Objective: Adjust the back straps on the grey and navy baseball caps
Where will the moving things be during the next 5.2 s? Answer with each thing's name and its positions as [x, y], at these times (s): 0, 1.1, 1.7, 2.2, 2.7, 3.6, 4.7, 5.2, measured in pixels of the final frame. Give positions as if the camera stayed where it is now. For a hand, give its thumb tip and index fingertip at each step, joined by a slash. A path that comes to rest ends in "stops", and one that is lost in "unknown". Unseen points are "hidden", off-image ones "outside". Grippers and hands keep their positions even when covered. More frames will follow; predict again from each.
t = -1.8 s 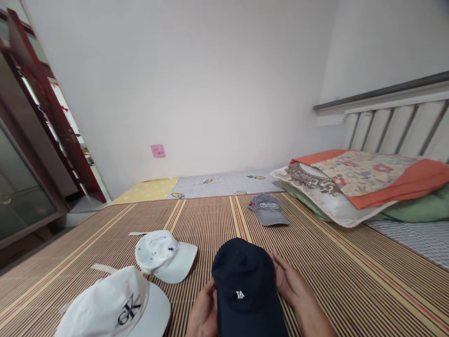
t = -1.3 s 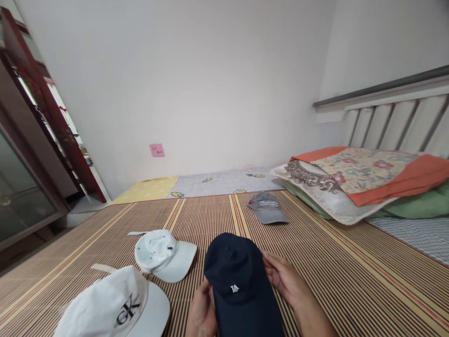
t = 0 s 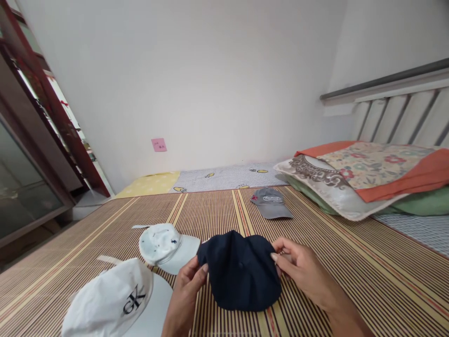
navy baseball cap: [240, 270] [246, 264] [244, 269] [242, 262] [242, 280] [243, 283] stops
left hand: [211, 265]/[213, 251] [228, 275]/[225, 269] [231, 278]/[228, 279] [223, 290]/[233, 291] [221, 292]/[229, 295] [232, 302]/[236, 290] [220, 269]/[225, 259] [220, 263]/[223, 258]
right hand: [269, 253]/[270, 259] [271, 265]/[270, 264] [259, 269]/[252, 249] [271, 270]/[266, 272] [242, 283]/[242, 289] [246, 283]/[245, 289] [267, 260]/[266, 261] [251, 289]/[246, 278]

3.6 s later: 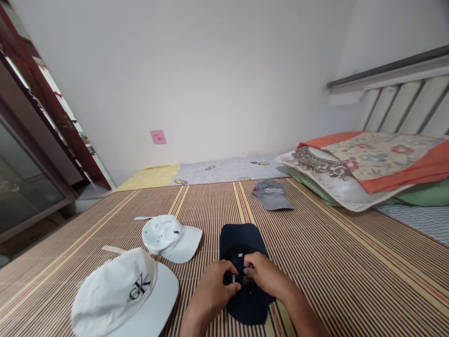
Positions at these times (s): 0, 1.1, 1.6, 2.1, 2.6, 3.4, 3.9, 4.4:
left hand: [234, 288]/[238, 277] [222, 258]/[227, 248] [222, 252]/[225, 247] [229, 275]/[231, 273] [227, 259]/[226, 259] [224, 258]/[226, 254] stops
right hand: [247, 271]/[246, 276] [268, 249]/[268, 250] [253, 276]/[248, 266] [269, 268]/[263, 265] [258, 271]/[249, 266] [264, 258]/[250, 241] [272, 244]/[265, 233] [259, 252]/[254, 248]

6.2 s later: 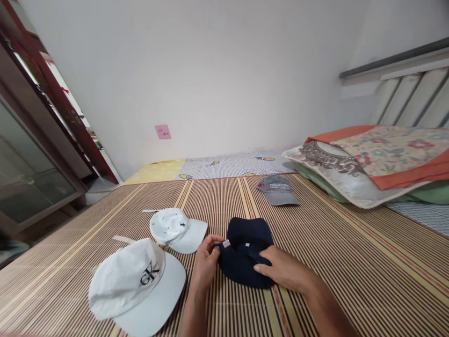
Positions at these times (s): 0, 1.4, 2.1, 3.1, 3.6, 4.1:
left hand: [221, 249]/[224, 242] [275, 282]/[269, 261] [280, 292]/[278, 269] [236, 267]/[241, 256] [234, 252]/[231, 252] [232, 249]/[229, 251]

